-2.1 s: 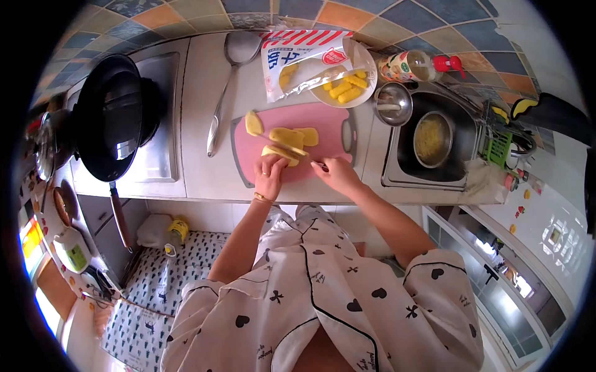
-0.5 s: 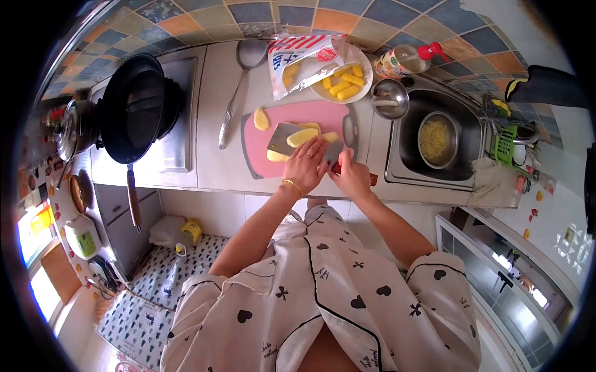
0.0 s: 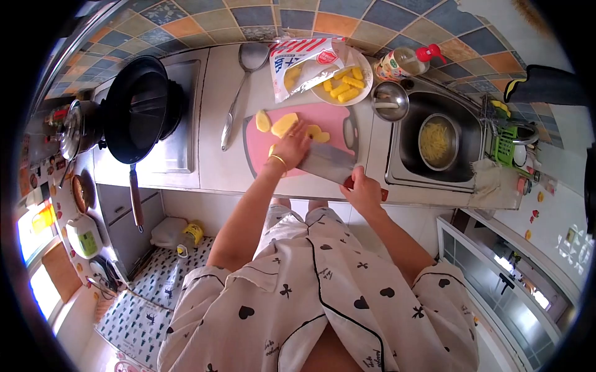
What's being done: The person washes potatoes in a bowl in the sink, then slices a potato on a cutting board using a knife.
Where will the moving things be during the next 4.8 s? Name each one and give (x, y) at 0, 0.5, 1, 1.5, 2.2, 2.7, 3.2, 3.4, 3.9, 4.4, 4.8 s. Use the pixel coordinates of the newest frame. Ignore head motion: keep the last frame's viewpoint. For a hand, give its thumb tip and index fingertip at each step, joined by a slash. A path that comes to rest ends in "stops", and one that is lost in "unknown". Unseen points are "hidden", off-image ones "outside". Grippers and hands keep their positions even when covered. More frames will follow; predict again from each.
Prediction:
cleaver with wooden handle: (328, 163) (339, 148) (339, 144) (332, 145) (289, 150) (308, 142) (344, 154) (340, 149) (318, 148) (297, 162) (296, 161)
large peeled potato chunk: (273, 151) (287, 154) (272, 148) (259, 147) (244, 136) (246, 126) stops
long potato slice: (284, 124) (301, 99) stops
broad potato slice: (294, 130) (294, 130) (294, 130) (294, 130) (294, 130) (294, 130) (308, 121) (298, 119) (294, 163) (297, 157) (297, 156)
left hand: (305, 138)/(304, 125) (286, 165)/(277, 142) (266, 152)/(274, 153) (255, 152)/(266, 152) (249, 143)/(239, 141) (272, 141)/(267, 127) (296, 129)/(303, 115) (287, 135)/(290, 122) (284, 161)/(286, 152) (295, 175)/(297, 165) (296, 173)/(297, 161)
right hand: (341, 184)/(356, 175) (352, 178)/(367, 177) (350, 175)/(364, 175) (344, 176)/(353, 171) (312, 172)/(313, 168) (337, 169)/(336, 157) (359, 183)/(358, 175) (356, 181)/(356, 173) (342, 173)/(343, 171) (325, 182)/(325, 172) (323, 183)/(324, 172)

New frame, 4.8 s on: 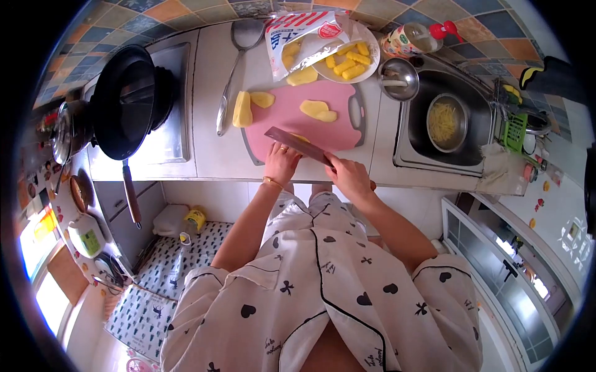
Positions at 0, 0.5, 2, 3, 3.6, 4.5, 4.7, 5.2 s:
cleaver with wooden handle: (298, 144) (299, 144) (315, 132) (329, 127) (325, 126) (308, 135) (310, 133) (311, 129)
small oval potato slice: (262, 99) (262, 99) (262, 99) (262, 99) (270, 95) (311, 128) (312, 128) (310, 122)
broad potato slice: (299, 139) (300, 138) (298, 136) hidden (260, 132) stops
left hand: (298, 157)/(299, 144) (299, 156)/(300, 145) (289, 149)/(288, 139) (273, 126)/(272, 113) (272, 104)/(272, 93) (309, 146)/(309, 138) (308, 145)/(309, 136) (306, 142)/(308, 133)
right hand: (328, 168)/(329, 156) (330, 166)/(328, 154) (335, 160)/(337, 156) (344, 158)/(346, 155) (347, 154)/(349, 151) (345, 155)/(344, 141) (349, 152)/(344, 137) (345, 151)/(344, 136)

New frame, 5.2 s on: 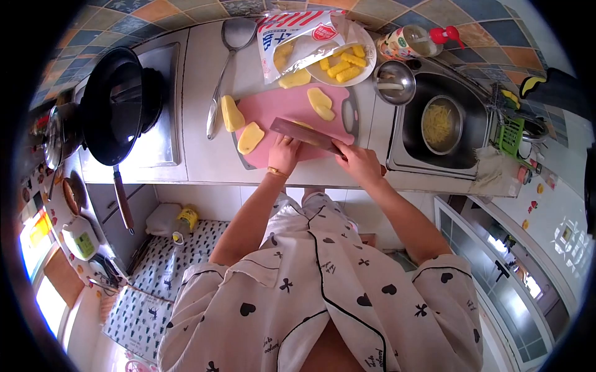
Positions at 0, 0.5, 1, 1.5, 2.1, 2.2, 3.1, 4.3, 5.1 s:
right hand: (338, 156)/(337, 141) (337, 156)/(334, 142) (333, 149)/(331, 139) (339, 157)/(338, 146) (331, 150)/(333, 144) (329, 145)/(333, 143) (337, 155)/(338, 149) (339, 161)/(338, 149) (334, 156)/(332, 150)

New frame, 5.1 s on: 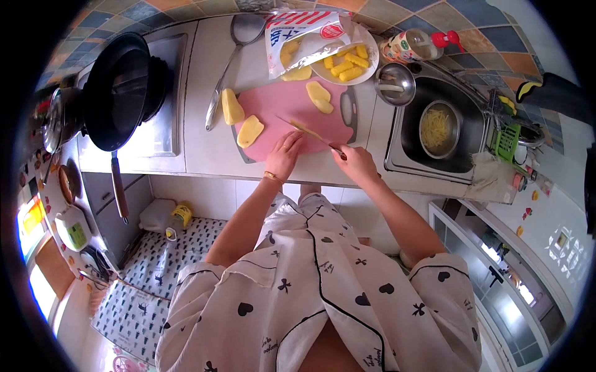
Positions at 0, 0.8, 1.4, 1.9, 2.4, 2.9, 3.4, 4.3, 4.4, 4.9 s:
cleaver with wooden handle: (304, 131) (307, 134) (309, 114) (314, 135) (317, 143) (332, 153) (340, 164) (324, 141) (325, 137) (322, 104)
small oval potato slice: (304, 130) (303, 129) (310, 128) (317, 126) (318, 129) (322, 123) (322, 123) (322, 123) (322, 123) (329, 103)
rounded potato slice: (319, 93) (319, 93) (319, 93) (319, 93) (319, 93) (319, 93) (319, 89) (289, 93) (273, 97) (301, 135)
left hand: (295, 151)/(302, 137) (296, 149)/(300, 137) (296, 143)/(300, 132) (266, 110)/(268, 106) (321, 156)/(333, 147) (314, 141)/(323, 131) (321, 113)/(327, 100) (285, 97)/(285, 89) (269, 107)/(268, 98) (301, 148)/(312, 139)
right hand: (334, 152)/(333, 146) (339, 150)/(342, 150) (338, 141)/(338, 139) (347, 155)/(346, 140) (353, 156)/(351, 138) (359, 165)/(357, 151) (374, 172)/(376, 172) (363, 154)/(358, 146) (363, 149)/(359, 140) (359, 126)/(357, 121)

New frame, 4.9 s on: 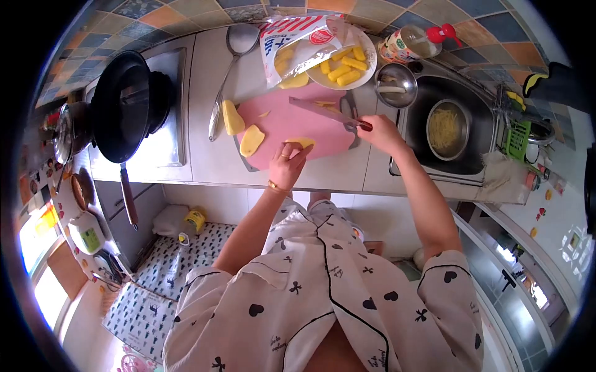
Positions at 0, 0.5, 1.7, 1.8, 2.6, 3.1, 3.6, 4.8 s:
cleaver with wooden handle: (320, 111) (316, 129) (310, 139) (306, 134) (312, 142) (309, 138) (310, 141) (309, 128)
rounded potato slice: (300, 143) (302, 135) (307, 132) (307, 131) (306, 133) (305, 133) (305, 133) (302, 136)
right hand: (359, 131)/(357, 126) (347, 157)/(345, 144) (339, 167)/(337, 153) (335, 162)/(334, 151) (343, 171)/(340, 156) (338, 166)/(336, 153) (341, 168)/(337, 154) (334, 157)/(333, 149)

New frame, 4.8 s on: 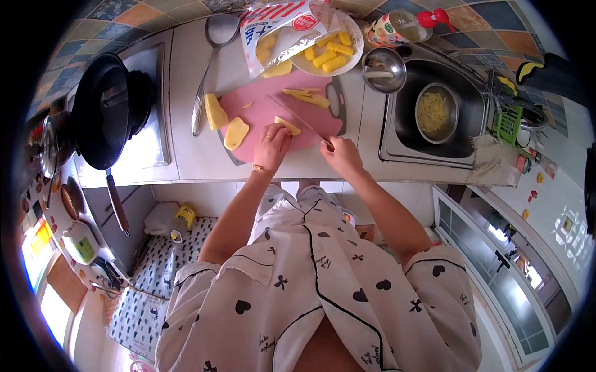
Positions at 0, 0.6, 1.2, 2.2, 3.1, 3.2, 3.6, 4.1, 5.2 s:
cleaver with wooden handle: (295, 117) (297, 134) (294, 116) (293, 135) (292, 136) (292, 136) (287, 133) (295, 116) (311, 133)
rounded potato slice: (288, 126) (290, 127) (286, 128) (290, 129) (289, 133) (289, 133) (289, 132) hidden (285, 106)
left hand: (288, 138)/(288, 131) (287, 138)/(285, 128) (285, 140)/(287, 133) (285, 142)/(285, 133) (282, 149)/(288, 139) (281, 149)/(288, 139) (281, 150)/(287, 139) (282, 148)/(286, 139) (305, 128)/(312, 113)
right hand: (322, 145)/(321, 138) (331, 160)/(325, 148) (319, 146)/(323, 146) (325, 162)/(322, 151) (323, 163)/(318, 152) (324, 163)/(319, 152) (318, 158)/(318, 152) (323, 147)/(324, 142) (342, 140)/(342, 128)

